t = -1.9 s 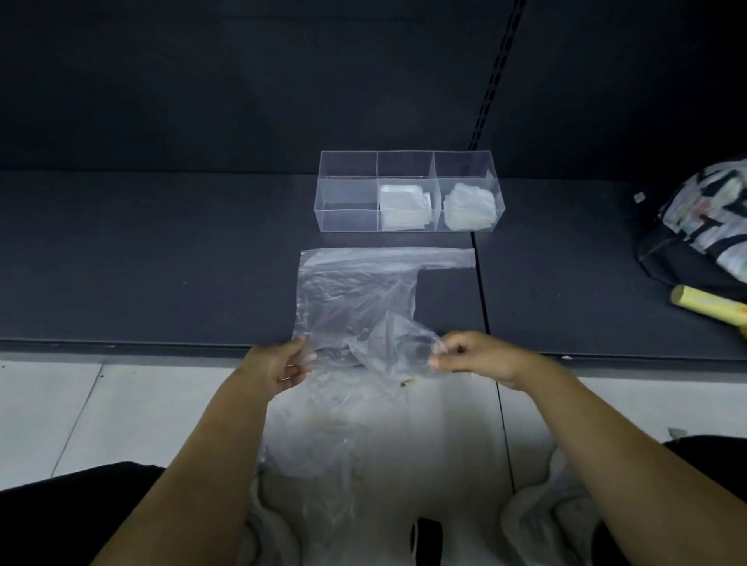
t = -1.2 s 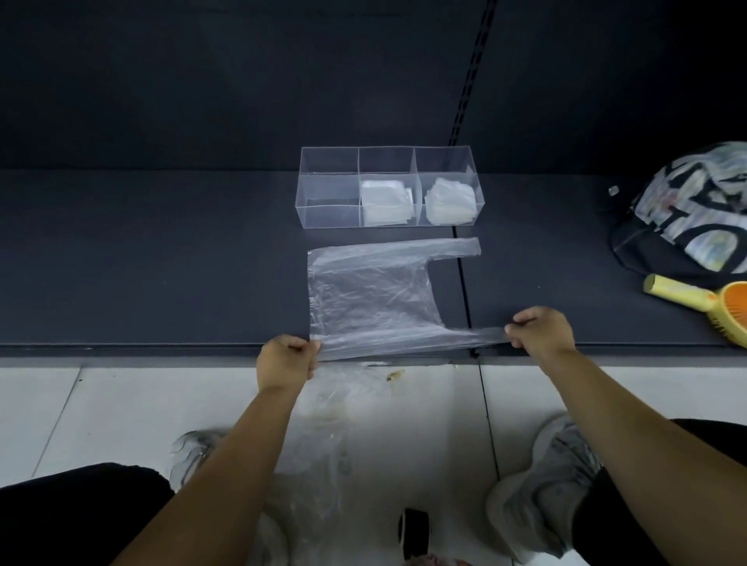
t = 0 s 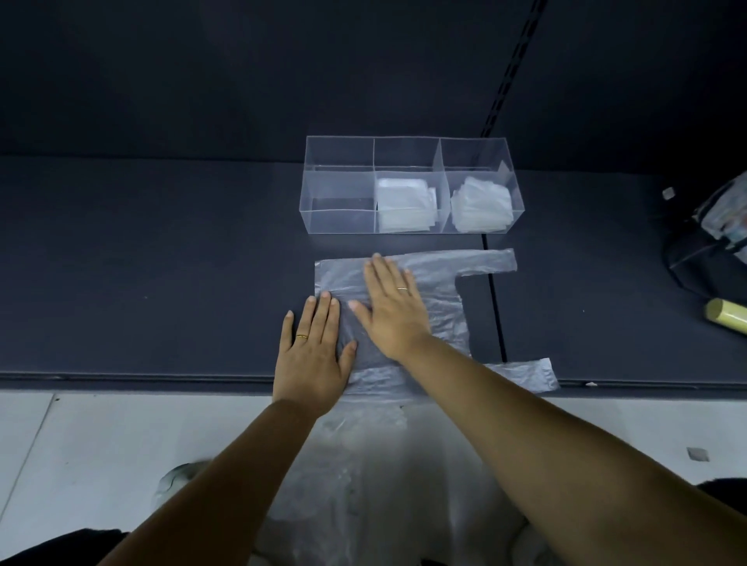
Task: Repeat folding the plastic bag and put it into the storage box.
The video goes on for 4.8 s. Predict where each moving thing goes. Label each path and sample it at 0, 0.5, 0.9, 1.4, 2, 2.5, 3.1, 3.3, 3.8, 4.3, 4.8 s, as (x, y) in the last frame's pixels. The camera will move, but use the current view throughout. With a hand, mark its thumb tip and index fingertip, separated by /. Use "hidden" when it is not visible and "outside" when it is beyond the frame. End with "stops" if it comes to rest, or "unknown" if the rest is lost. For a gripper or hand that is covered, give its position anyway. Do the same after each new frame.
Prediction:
translucent plastic bag: (399, 327) (395, 328) (399, 326) (397, 316) (390, 289) (392, 288) (395, 291) (396, 291) (404, 293) (414, 322) (413, 317)
left hand: (350, 338)/(329, 296) (358, 350)/(337, 305) (324, 415)/(368, 378) (335, 341)/(339, 342) (319, 267)/(315, 282) (374, 307)/(359, 267) (365, 318)/(330, 268) (375, 329)/(349, 277) (392, 324)/(391, 284) (378, 347)/(396, 336) (319, 315)/(326, 322)
right hand: (352, 299)/(369, 258) (421, 319)/(442, 277) (437, 404)/(434, 391) (506, 330)/(505, 329) (492, 254)/(498, 251) (486, 255)/(488, 236) (444, 284)/(460, 248) (447, 321)/(451, 297) (460, 316)/(461, 326) (435, 341)/(427, 338) (456, 315)/(457, 324)

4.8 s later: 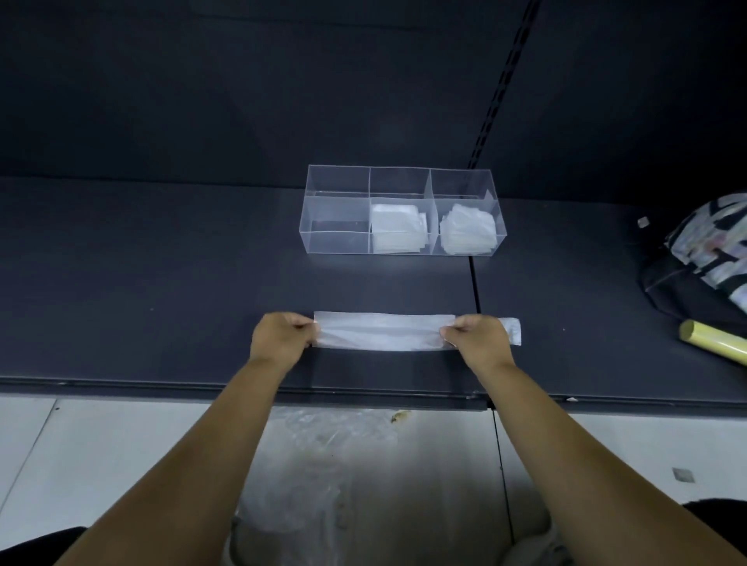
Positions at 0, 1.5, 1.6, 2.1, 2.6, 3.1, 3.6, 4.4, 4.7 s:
translucent plastic bag: (403, 331) (408, 345) (408, 346) (391, 322) (389, 338) (392, 332) (388, 327) stops
left hand: (314, 328)/(321, 334) (446, 401)/(425, 334) (483, 405)/(450, 336) (410, 320)/(428, 320) (345, 295)/(351, 297) (421, 384)/(413, 339) (379, 314)/(384, 322) (389, 343)/(370, 301) (390, 344)/(364, 298)
right hand: (443, 331)/(444, 339) (498, 379)/(500, 376) (495, 374)/(493, 378) (430, 339)/(422, 339) (429, 353)/(431, 347) (428, 347)/(429, 347) (405, 341)/(405, 324) (394, 337)/(414, 321) (417, 325)/(414, 325)

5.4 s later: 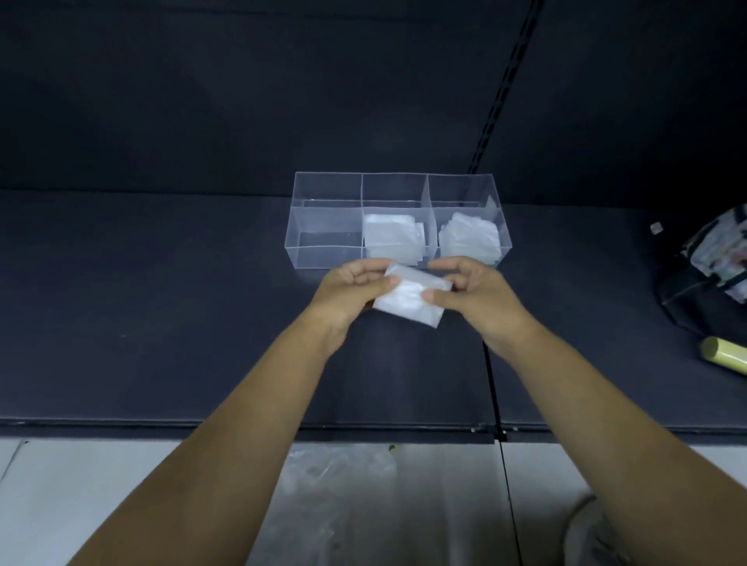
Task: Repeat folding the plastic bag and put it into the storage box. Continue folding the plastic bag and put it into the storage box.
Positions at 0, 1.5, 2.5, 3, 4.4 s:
translucent plastic bag: (411, 294) (475, 237) stops
translucent plastic bag: (309, 531) (281, 558) (389, 391) (392, 394) (387, 530)
left hand: (398, 283)/(398, 266) (290, 400)/(263, 352) (346, 414)/(359, 380) (340, 433)/(314, 464) (384, 399)/(397, 412)
right hand: (423, 298)/(427, 269) outside/(301, 537) (485, 338)/(475, 353) (579, 331)/(563, 332) (412, 509)/(416, 434)

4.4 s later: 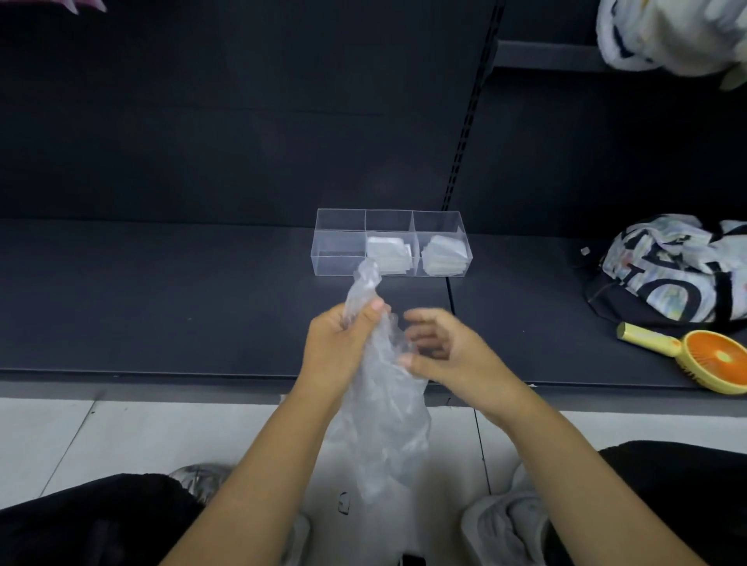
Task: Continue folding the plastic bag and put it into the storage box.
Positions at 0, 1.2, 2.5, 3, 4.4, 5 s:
translucent plastic bag: (383, 391) (402, 350) (369, 360) (353, 349) (343, 353) (369, 353)
left hand: (381, 300)/(388, 315) (312, 289)/(304, 289) (317, 272)/(331, 298) (313, 284)/(318, 299) (302, 305)/(304, 311) (416, 280)/(410, 290)
right hand: (396, 356)/(398, 327) (464, 275)/(455, 284) (450, 307)/(440, 319) (476, 282)/(472, 292) (433, 332)/(431, 289) (425, 287)/(430, 287)

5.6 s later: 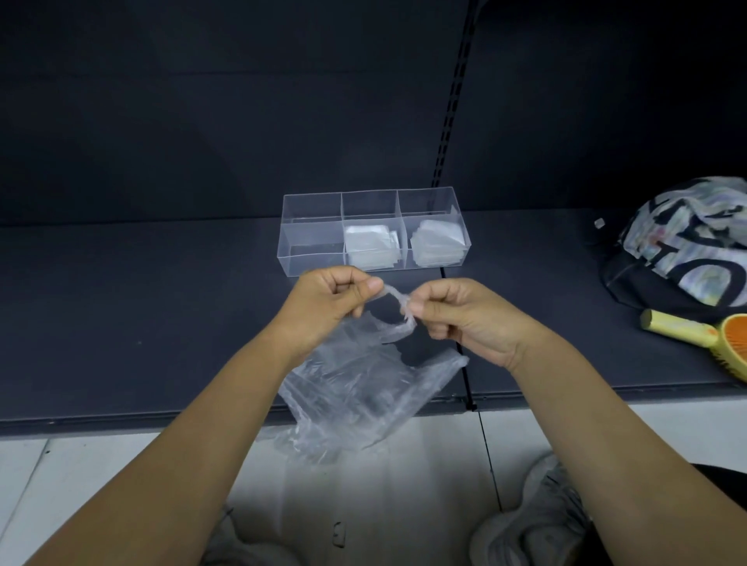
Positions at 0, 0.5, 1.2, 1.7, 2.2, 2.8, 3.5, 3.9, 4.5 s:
translucent plastic bag: (356, 383) (358, 378) (373, 376) (368, 370) (365, 360) (354, 371) (381, 369) (355, 355) (352, 351)
left hand: (384, 281)/(388, 290) (370, 277)/(376, 286) (391, 276)/(390, 287) (381, 254)/(378, 284) (363, 254)/(355, 290) (361, 257)/(352, 299) (314, 323)/(319, 347) (302, 313)/(302, 317) (288, 294)/(287, 304)
right hand: (407, 308)/(402, 314) (402, 296)/(388, 303) (407, 270)/(414, 298) (395, 285)/(395, 292) (433, 258)/(434, 291) (376, 310)/(365, 282) (462, 285)/(457, 284) (478, 281)/(476, 280) (446, 285)/(457, 275)

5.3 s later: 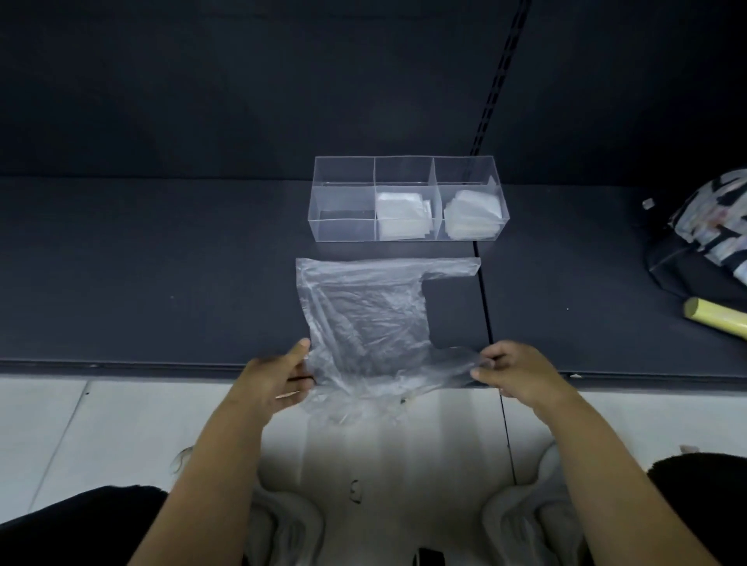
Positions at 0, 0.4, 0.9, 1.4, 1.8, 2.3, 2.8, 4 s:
translucent plastic bag: (369, 327) (386, 308) (378, 318) (364, 318) (364, 315) (367, 315) (371, 311) (375, 315)
left hand: (311, 341)/(310, 360) (312, 350)/(313, 356) (317, 353)/(314, 365) (299, 354)/(297, 366) (294, 354)/(296, 371) (297, 355)/(306, 369) (302, 351)/(309, 372) (334, 301)/(316, 272)
right hand: (470, 373)/(477, 366) (513, 332)/(520, 332) (502, 349)/(503, 351) (497, 336)/(491, 360) (478, 332)/(497, 331) (490, 335)/(492, 338) (503, 318)/(503, 321) (445, 299)/(468, 270)

